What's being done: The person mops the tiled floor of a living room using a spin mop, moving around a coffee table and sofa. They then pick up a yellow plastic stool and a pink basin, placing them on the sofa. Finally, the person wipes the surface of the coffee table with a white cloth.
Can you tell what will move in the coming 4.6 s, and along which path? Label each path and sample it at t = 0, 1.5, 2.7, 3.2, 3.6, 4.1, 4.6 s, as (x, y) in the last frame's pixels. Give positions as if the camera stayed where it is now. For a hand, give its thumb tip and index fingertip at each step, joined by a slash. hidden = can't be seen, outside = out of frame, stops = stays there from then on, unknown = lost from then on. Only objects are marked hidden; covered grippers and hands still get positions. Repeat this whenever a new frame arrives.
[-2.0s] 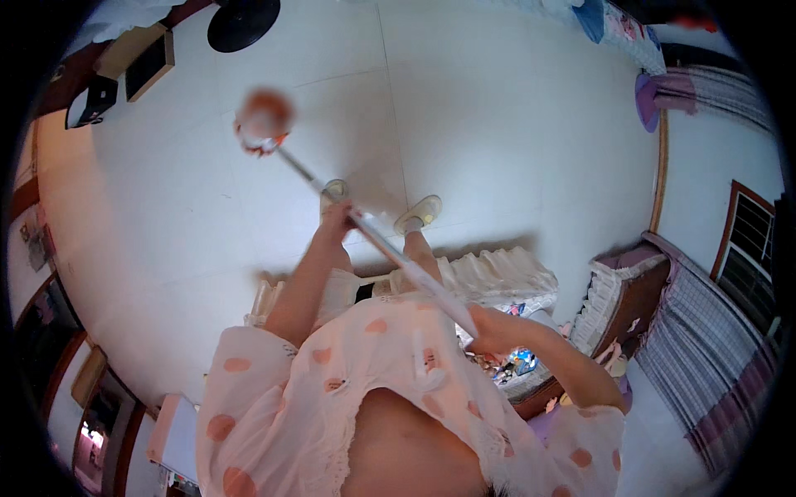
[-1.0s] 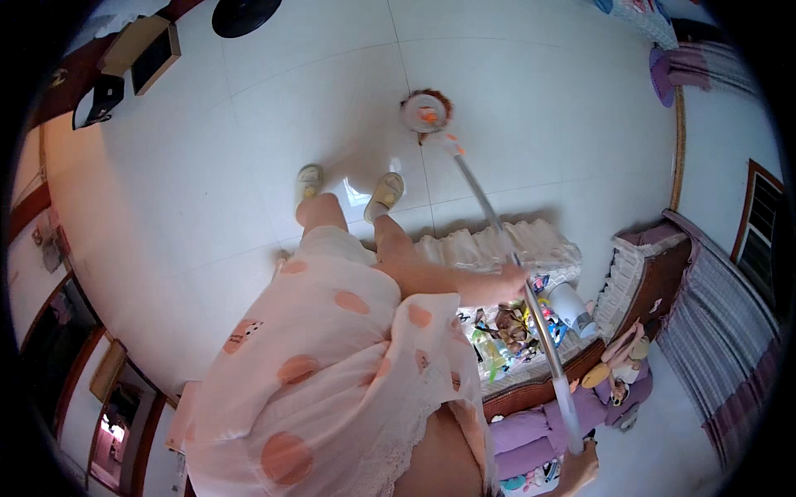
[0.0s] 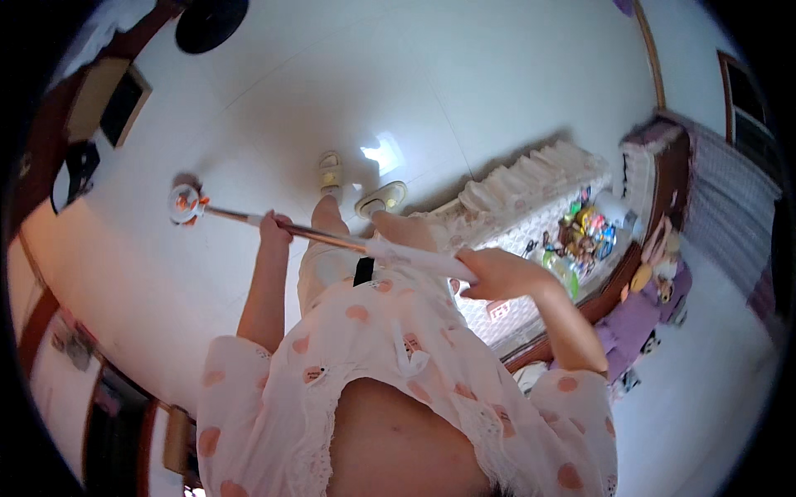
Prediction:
spin mop with orange head: (298, 231) (427, 245) (405, 275) (445, 231) (379, 311) (293, 344) (242, 349)
left hand: (272, 207)/(271, 215) (413, 247)/(408, 228) (392, 265)/(390, 261) (432, 229)/(426, 217) (383, 292)/(378, 291) (313, 296)/(313, 297) (242, 312)/(243, 315)
right hand: (469, 284)/(463, 267) (331, 329)/(322, 321) (298, 411)/(300, 396) (390, 377)/(392, 366) (409, 452)/(416, 442) (366, 484)/(364, 465) (346, 420)/(341, 410)

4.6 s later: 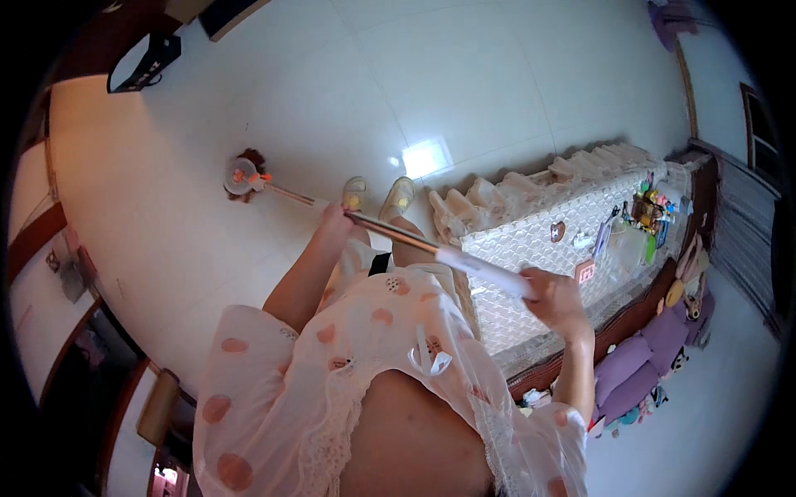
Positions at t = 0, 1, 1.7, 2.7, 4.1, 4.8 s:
spin mop with orange head: (361, 220) (315, 168) (330, 211) (198, 220) (534, 218) (297, 368)
left hand: (346, 201)/(348, 204) (340, 145)/(344, 151) (335, 193)/(338, 197) (215, 180)/(220, 182) (350, 225)/(349, 230) (284, 299)/(295, 303)
right hand: (529, 298)/(527, 281) (458, 358)/(442, 293) (540, 286)/(543, 282) (251, 334)/(223, 299) (501, 251)/(497, 258) (332, 478)/(343, 461)

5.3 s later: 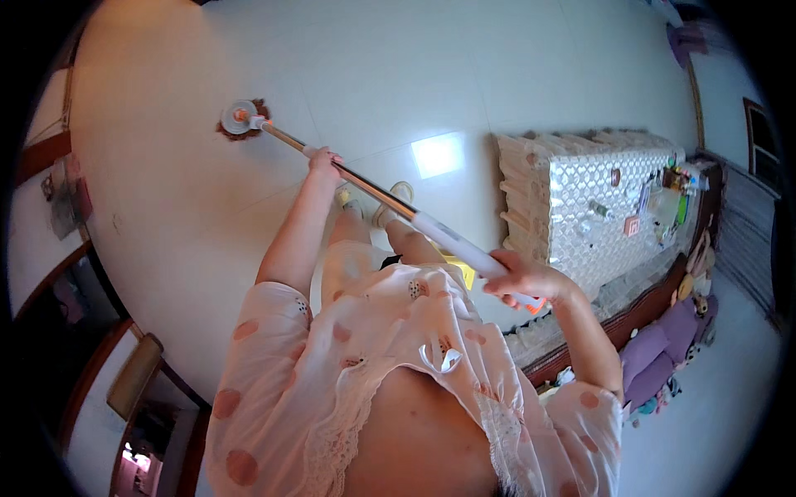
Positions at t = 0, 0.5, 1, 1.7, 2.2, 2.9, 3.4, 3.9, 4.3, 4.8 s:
spin mop with orange head: (348, 174) (500, 239) (397, 146) (283, 157) (395, 117) (187, 115) (345, 140) (274, 17) (156, 99) (181, 78)
left hand: (331, 148)/(330, 152) (520, 256)/(516, 254) (416, 138)/(417, 144) (301, 156)/(304, 159) (421, 115)/(420, 116) (201, 118)/(200, 121) (361, 141)/(358, 144) (314, 18)/(313, 23) (171, 97)/(175, 100) (207, 85)/(208, 91)
right hand: (490, 291)/(488, 285) (583, 416)/(590, 412) (527, 355)/(540, 305) (494, 255)/(492, 246) (425, 336)/(464, 305) (231, 96)/(232, 88) (472, 380)/(489, 370) (206, 115)/(231, 103) (154, 119)/(167, 111) (188, 88)/(199, 93)

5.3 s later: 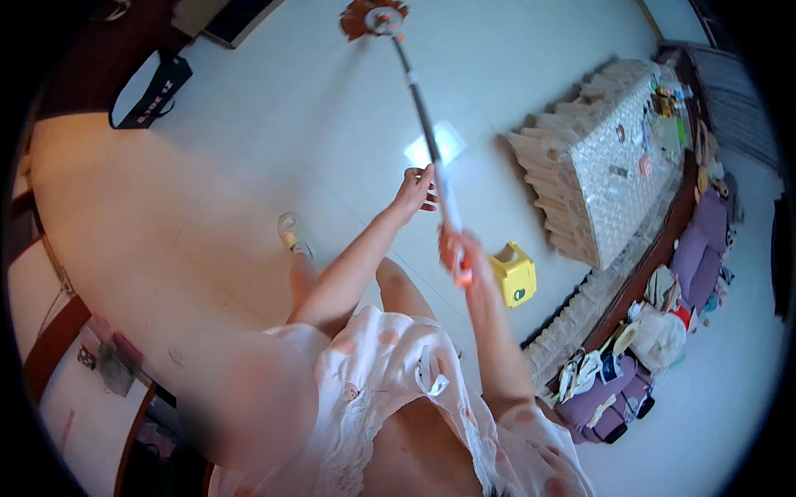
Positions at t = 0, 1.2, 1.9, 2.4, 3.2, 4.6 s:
spin mop with orange head: (429, 137) (367, 403) (448, 396) (498, 358) (334, 386) (511, 306)
left hand: (428, 171)/(420, 180) (350, 339)/(358, 345) (457, 394)/(455, 395) (500, 329)/(498, 333) (318, 342)/(317, 340) (505, 283)/(495, 274)
right hand: (453, 232)/(445, 233) outside (486, 492)/(492, 488) (482, 449)/(485, 446) (414, 472)/(418, 459) (497, 402)/(500, 406)

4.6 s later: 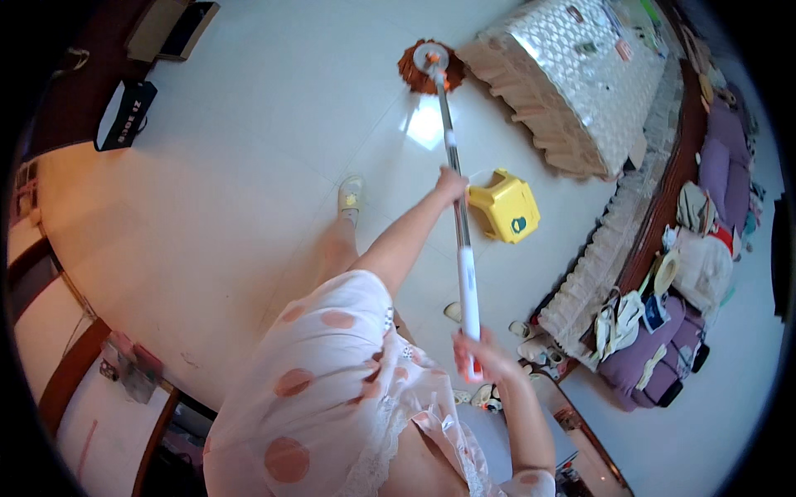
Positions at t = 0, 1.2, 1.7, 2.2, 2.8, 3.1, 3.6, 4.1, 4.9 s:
spin mop with orange head: (458, 196) (278, 221) (411, 97) (303, 40) (227, 230) (214, 242) (318, 110) (429, 96) (255, 257)
left hand: (459, 181)/(446, 175) (293, 218)/(300, 222) (439, 123)/(428, 124) (332, 45)/(329, 52) (243, 225)/(246, 226) (221, 242)/(221, 250) (354, 126)/(348, 134) (436, 116)/(418, 111) (258, 253)/(257, 255)
right hand: (451, 339)/(461, 347) (376, 246)/(382, 242) (446, 260)/(451, 265) (306, 117)/(320, 122) (286, 252)/(297, 245) (263, 240)/(269, 232) (381, 219)/(387, 217) (410, 226)/(418, 235) (340, 278)/(354, 262)

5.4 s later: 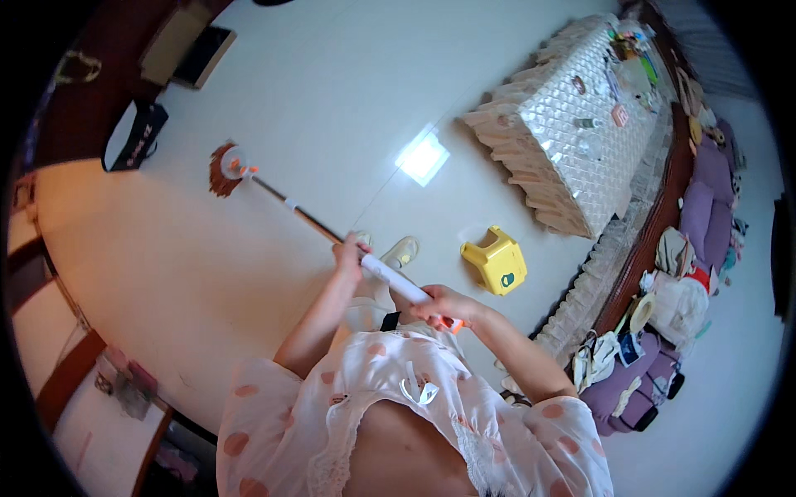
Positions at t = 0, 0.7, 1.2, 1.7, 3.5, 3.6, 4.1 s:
spin mop with orange head: (326, 231) (446, 123) (400, 223) (414, 286) (596, 296) stops
left hand: (349, 233)/(352, 243) (476, 113)/(465, 115) (439, 242)/(427, 232) (461, 332)/(451, 337) (500, 340)/(491, 342) (501, 341)/(493, 343) (518, 361)/(513, 353)
right hand: (417, 313)/(417, 308) (456, 144)/(448, 148) (427, 343)/(422, 348) (453, 437)/(448, 436) (590, 350)/(589, 344) (586, 346)/(585, 340) (518, 259)/(519, 256)

